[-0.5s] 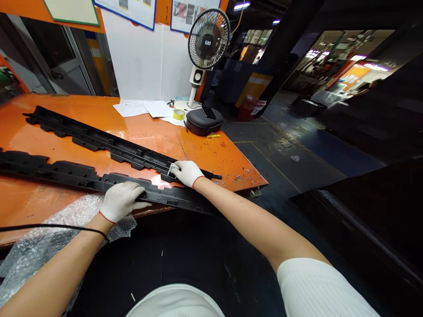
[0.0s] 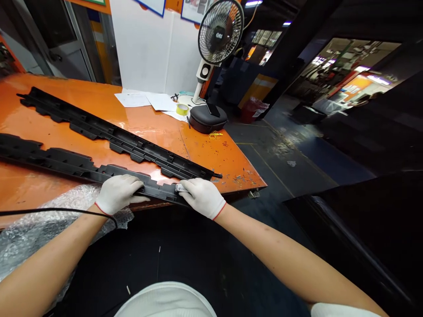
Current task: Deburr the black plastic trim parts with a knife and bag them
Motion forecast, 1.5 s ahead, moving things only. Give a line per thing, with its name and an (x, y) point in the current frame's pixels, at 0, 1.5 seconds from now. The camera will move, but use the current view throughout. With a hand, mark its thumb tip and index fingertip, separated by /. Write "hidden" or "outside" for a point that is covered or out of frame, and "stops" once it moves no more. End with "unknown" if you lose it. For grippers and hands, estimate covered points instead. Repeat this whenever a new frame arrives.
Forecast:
long black plastic trim: (119, 139) (149, 175)
long black plastic trim: (96, 173) (137, 194)
small black and white stamp: (180, 188) (200, 160)
left hand: (149, 195)/(140, 186) (136, 188)/(148, 160)
right hand: (180, 188)/(181, 187) (200, 182)/(191, 176)

